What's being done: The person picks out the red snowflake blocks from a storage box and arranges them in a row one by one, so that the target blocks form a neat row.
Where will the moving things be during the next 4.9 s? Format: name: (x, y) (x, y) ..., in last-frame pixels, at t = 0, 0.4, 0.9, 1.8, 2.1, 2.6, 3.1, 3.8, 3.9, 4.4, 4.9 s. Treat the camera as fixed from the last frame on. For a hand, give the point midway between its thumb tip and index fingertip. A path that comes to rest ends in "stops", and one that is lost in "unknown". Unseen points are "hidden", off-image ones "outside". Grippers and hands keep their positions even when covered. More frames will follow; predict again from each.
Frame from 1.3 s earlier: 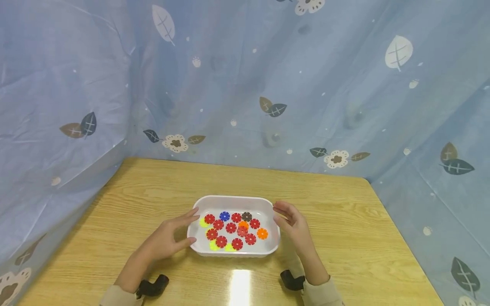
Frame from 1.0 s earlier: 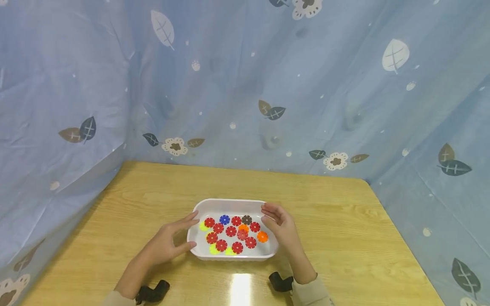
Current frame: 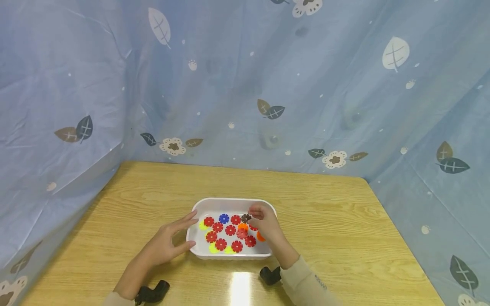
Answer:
red snowflake block: (253, 227) (254, 226) (254, 225) (252, 224) (252, 224) (248, 223) (263, 210) (289, 215) (288, 217) (288, 222) (287, 223)
right hand: (250, 217) (250, 222) (251, 226) (255, 230) (253, 228) (250, 224) (265, 210) (292, 215) (292, 216) (292, 222) (291, 215)

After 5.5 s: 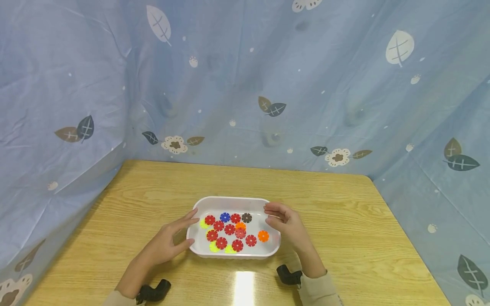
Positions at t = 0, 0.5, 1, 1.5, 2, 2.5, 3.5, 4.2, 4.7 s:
red snowflake block: (240, 233) (240, 233) (240, 233) (240, 233) (241, 232) (242, 231) (242, 220) (293, 211) (301, 218)
right hand: (267, 214) (243, 220) (240, 227) (240, 233) (240, 235) (242, 236) (243, 221) (295, 211) (304, 217)

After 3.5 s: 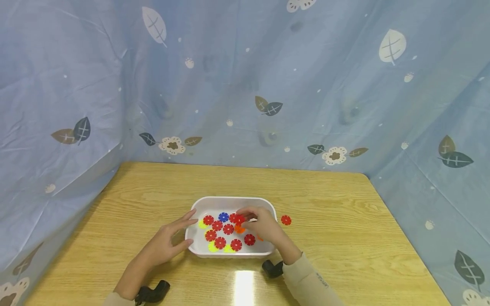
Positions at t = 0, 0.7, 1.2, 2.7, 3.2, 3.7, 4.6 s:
red snowflake block: (240, 219) (290, 209) (298, 217) stops
right hand: (241, 221) (293, 209) (301, 216) (258, 216) (242, 221) (244, 235) (250, 242)

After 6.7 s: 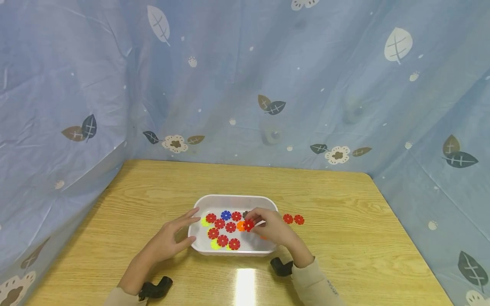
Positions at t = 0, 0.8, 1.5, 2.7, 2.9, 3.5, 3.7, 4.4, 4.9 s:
red snowflake block: (249, 224) (306, 210) (310, 219) stops
right hand: (250, 227) (309, 210) (314, 219) (280, 211) (264, 215) (233, 236) (233, 239) (234, 247) (236, 246)

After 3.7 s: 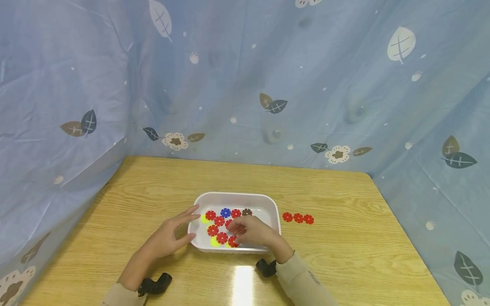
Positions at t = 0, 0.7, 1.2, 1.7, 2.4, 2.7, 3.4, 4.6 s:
red snowflake block: (234, 241) (233, 241) (234, 240) (234, 232) (275, 206) (299, 206) (320, 215) (319, 220)
right hand: (233, 238) (233, 245) (235, 244) (235, 235) (278, 208) (302, 207) (324, 214) (325, 210)

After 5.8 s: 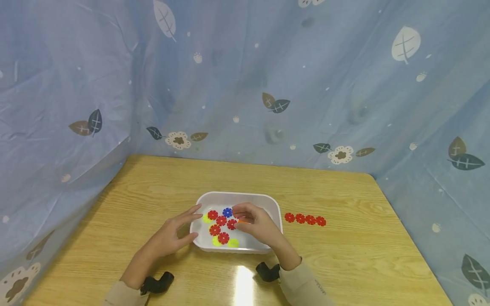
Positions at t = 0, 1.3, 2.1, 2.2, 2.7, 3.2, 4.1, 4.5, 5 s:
red snowflake block: (224, 238) (222, 235) (227, 226) (229, 223) (273, 209) (308, 210) (332, 221) stops
right hand: (234, 219) (223, 240) (225, 226) (229, 224) (272, 208) (310, 209) (336, 221) (337, 221) (335, 211)

